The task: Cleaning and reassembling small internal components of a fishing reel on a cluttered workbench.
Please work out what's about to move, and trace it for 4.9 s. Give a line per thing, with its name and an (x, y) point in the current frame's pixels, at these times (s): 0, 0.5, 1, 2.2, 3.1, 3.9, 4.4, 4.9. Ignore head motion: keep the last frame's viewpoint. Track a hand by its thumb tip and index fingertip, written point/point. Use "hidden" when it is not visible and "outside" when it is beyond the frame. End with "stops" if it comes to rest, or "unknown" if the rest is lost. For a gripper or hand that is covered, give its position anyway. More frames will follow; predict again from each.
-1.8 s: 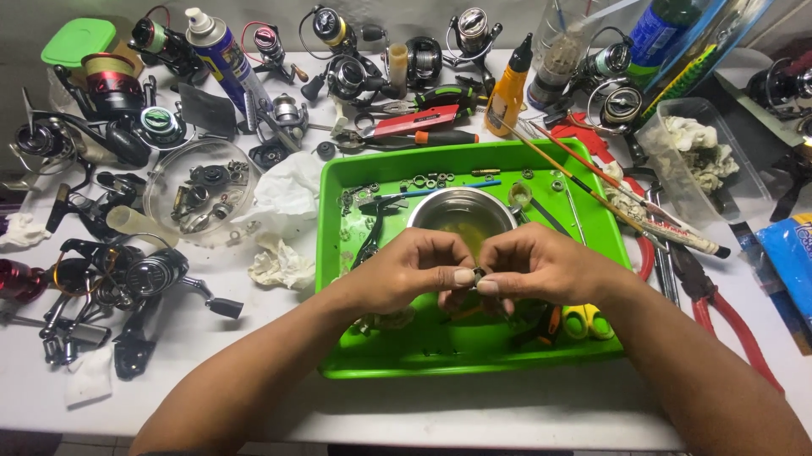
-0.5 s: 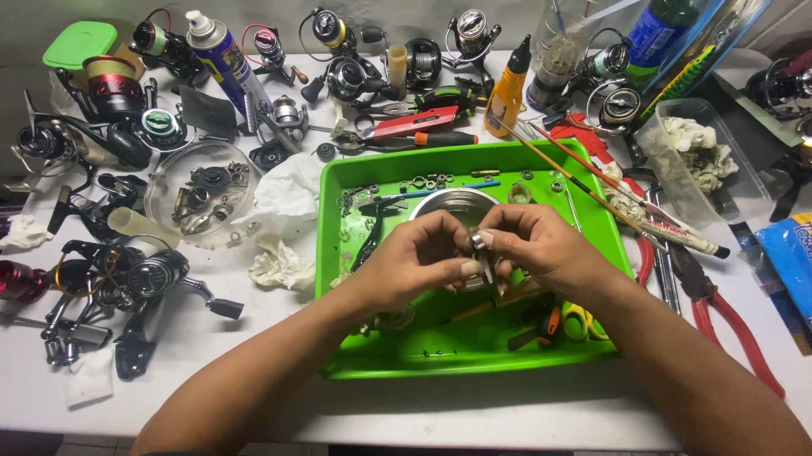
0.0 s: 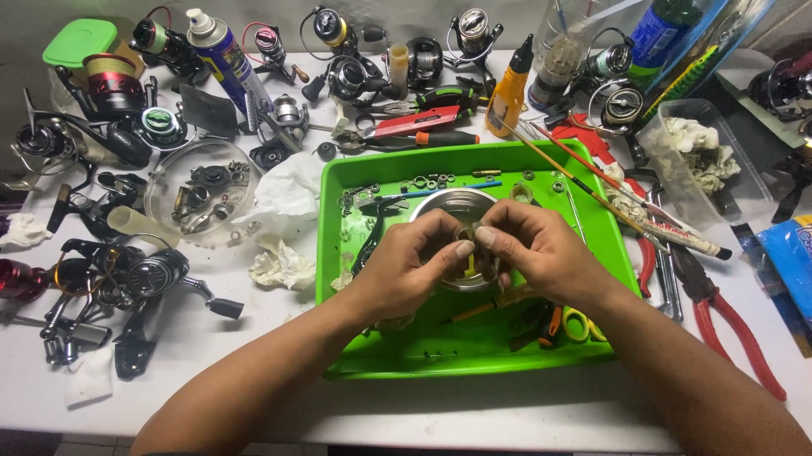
small metal ring bearing: (467, 234) (472, 249) (474, 255) (463, 263) (464, 268) (462, 266) (463, 272) (468, 272)
left hand: (468, 248)/(465, 247) (473, 261)/(475, 267) (471, 261)/(474, 272) (473, 280)/(462, 286) (474, 292)/(462, 295) (477, 295)/(462, 296) (472, 289)/(460, 292) (470, 288)/(458, 290)
right hand: (481, 235)/(474, 244) (481, 249)/(478, 266) (480, 254)/(480, 272) (474, 263)/(475, 281) (471, 276)/(483, 296) (468, 277)/(480, 295) (471, 278)/(480, 293) (476, 278)/(484, 293)

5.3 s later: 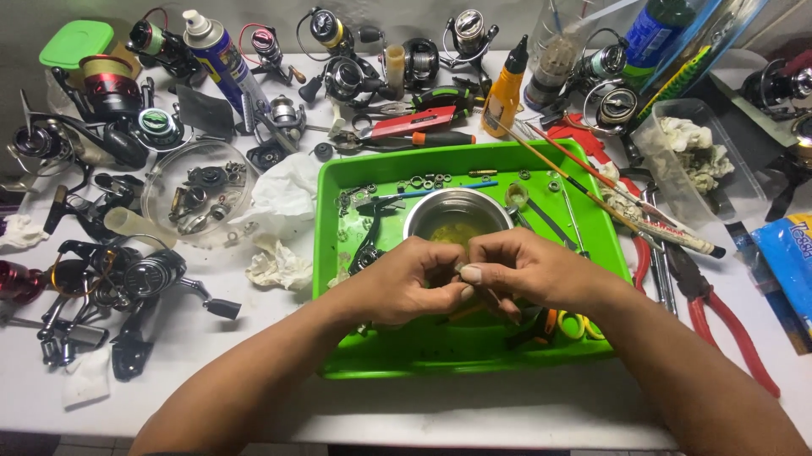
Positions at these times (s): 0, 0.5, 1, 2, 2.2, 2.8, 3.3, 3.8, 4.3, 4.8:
small metal ring bearing: (461, 269) (462, 271) (464, 254) (465, 244) (463, 242) (463, 242) (466, 249) (462, 241) (462, 241) (463, 259)
left hand: (469, 292)/(456, 295) (467, 291)/(455, 292) (464, 264)/(461, 276) (465, 260)/(462, 272) (468, 265)/(463, 274) (469, 265)/(462, 275) (467, 258)/(464, 271) (467, 256)/(461, 267) (459, 250)/(463, 262) (469, 268)/(464, 271)
right hand: (468, 278)/(477, 294) (469, 278)/(477, 293) (487, 241)/(489, 255) (470, 248)/(470, 267) (469, 246)/(471, 268) (468, 247)/(471, 269) (471, 250)/(473, 266) (470, 241)/(470, 263) (475, 242)/(472, 260) (465, 255)/(481, 278)

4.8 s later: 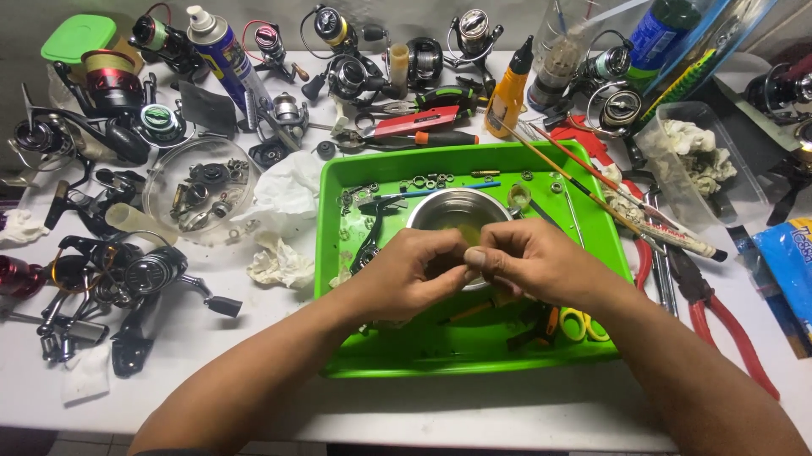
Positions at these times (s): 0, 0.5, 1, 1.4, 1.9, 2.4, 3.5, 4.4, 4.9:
small metal ring bearing: (466, 258) hidden hidden hidden (454, 239) (465, 232) hidden (460, 273) (460, 273)
green plastic tray: (471, 260) (471, 260) (471, 260) (471, 260) (471, 260) (471, 260) (470, 255) (470, 277) (470, 291)
left hand: (472, 268)/(467, 271) (473, 277)/(461, 278) (471, 282)/(457, 284) (470, 280)/(464, 281) (461, 252)/(457, 256) (462, 244)/(459, 230) (456, 254)/(445, 233) (418, 238)/(414, 235) (411, 242)/(409, 238)
right hand: (468, 254)/(484, 278) (467, 261)/(477, 287) (466, 264)/(477, 292) (470, 267)/(478, 291) (502, 240)/(489, 255) (529, 235)/(524, 215) (558, 193)/(569, 192) (562, 239)/(561, 236) (566, 253)/(568, 241)

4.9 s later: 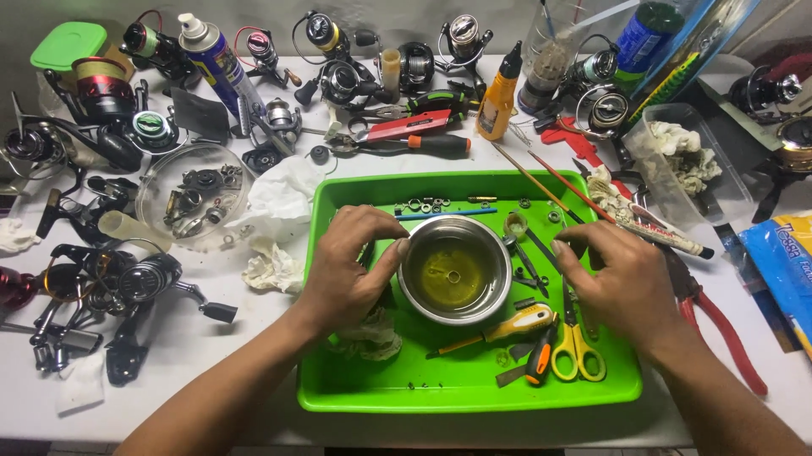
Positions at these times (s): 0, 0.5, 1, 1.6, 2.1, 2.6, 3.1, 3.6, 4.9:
small metal ring bearing: (453, 276) (453, 276) (453, 276) (453, 276) (450, 267) (448, 258) (446, 251) (455, 243) (455, 244)
blue-handled paintbrush: (440, 215) (437, 215) (433, 214) (494, 209) (552, 218) (511, 251) (536, 267) (552, 292) (567, 233)
left hand: (405, 244)/(403, 239) (388, 235)/(388, 234) (395, 235)/(394, 228) (438, 210)/(436, 198) (455, 265)/(469, 230) (452, 284)/(459, 267) (445, 260)/(452, 245) (453, 252)/(456, 237) (449, 253)/(456, 234)
right hand: (558, 251)/(559, 240) (482, 216)/(477, 205) (478, 209)/(470, 195) (527, 220)/(538, 210) (511, 230)/(503, 235) (484, 262)/(484, 260) (501, 271)/(492, 268) (509, 283)/(495, 281) (545, 236)/(517, 245)

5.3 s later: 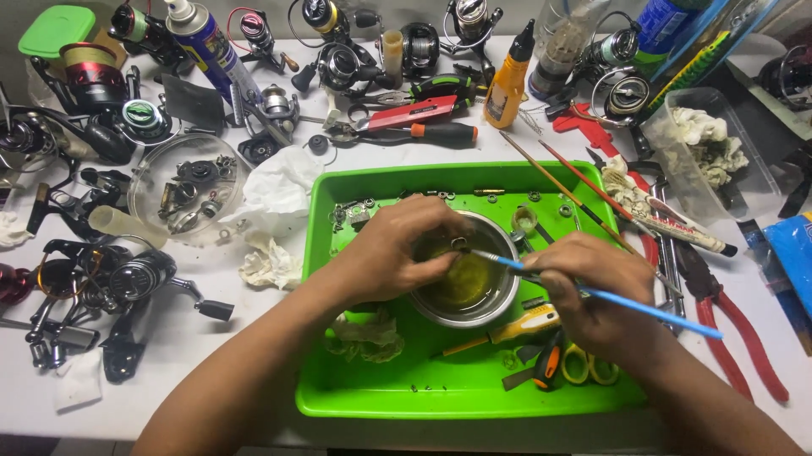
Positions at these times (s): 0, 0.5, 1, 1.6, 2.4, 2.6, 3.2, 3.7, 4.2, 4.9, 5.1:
blue-handled paintbrush: (590, 291) (595, 295) (600, 290) (589, 292) (578, 307) (585, 307) (587, 308) (593, 324) (590, 298) (627, 226) (647, 214)
left hand: (455, 258)/(466, 234) (460, 254)/(470, 236) (453, 257)/(474, 227) (447, 242)/(464, 232) (453, 250)/(462, 243) (454, 251)/(461, 244) (455, 248)/(458, 243) (452, 248)/(453, 245) (464, 270)/(436, 269) (450, 272)/(449, 266) (454, 278)/(472, 259)
right hand: (545, 278)/(530, 272) (549, 277)/(533, 270) (554, 273)/(537, 267) (544, 276)/(525, 271) (529, 290)/(514, 281) (536, 285)/(518, 279) (542, 291)/(524, 288) (550, 294)/(532, 288) (540, 271)/(527, 264) (631, 237)/(595, 187) (653, 231)/(617, 194)

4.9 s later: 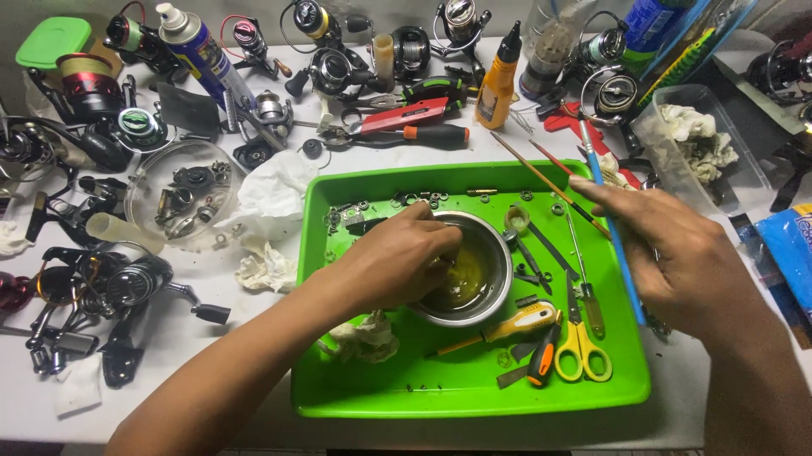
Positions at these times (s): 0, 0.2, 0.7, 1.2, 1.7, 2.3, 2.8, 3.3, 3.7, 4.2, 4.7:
small metal ring bearing: hidden hidden hidden (437, 255) (441, 257) (436, 253) (449, 271) hidden hidden hidden hidden
blue-handled paintbrush: (610, 220) (632, 209) (549, 216) (524, 270) (522, 276) (571, 252) stops
crumpled stained tissue: (362, 339) (362, 339) (362, 339) (362, 339) (362, 339) (355, 333) (458, 302) (491, 260) (499, 272) (482, 277) (473, 286)
left hand: (443, 271)/(442, 265) (447, 277)/(464, 257) (445, 285)/(466, 246) (431, 273)/(448, 235) (430, 266)/(452, 227) (427, 254)/(435, 223) (432, 276)/(441, 248) (469, 284)/(474, 270) (470, 290)/(467, 262) (467, 280)/(453, 269) (459, 287)/(440, 278)
right hand: (619, 232)/(582, 183) (641, 225)/(606, 190) (555, 239)/(558, 195) (536, 285)/(530, 262) (531, 294)/(530, 254) (386, 364)/(391, 369) (476, 322)/(483, 298) (484, 280)/(491, 251) (502, 265)/(507, 257) (493, 273)/(481, 256) (479, 290)/(478, 272)

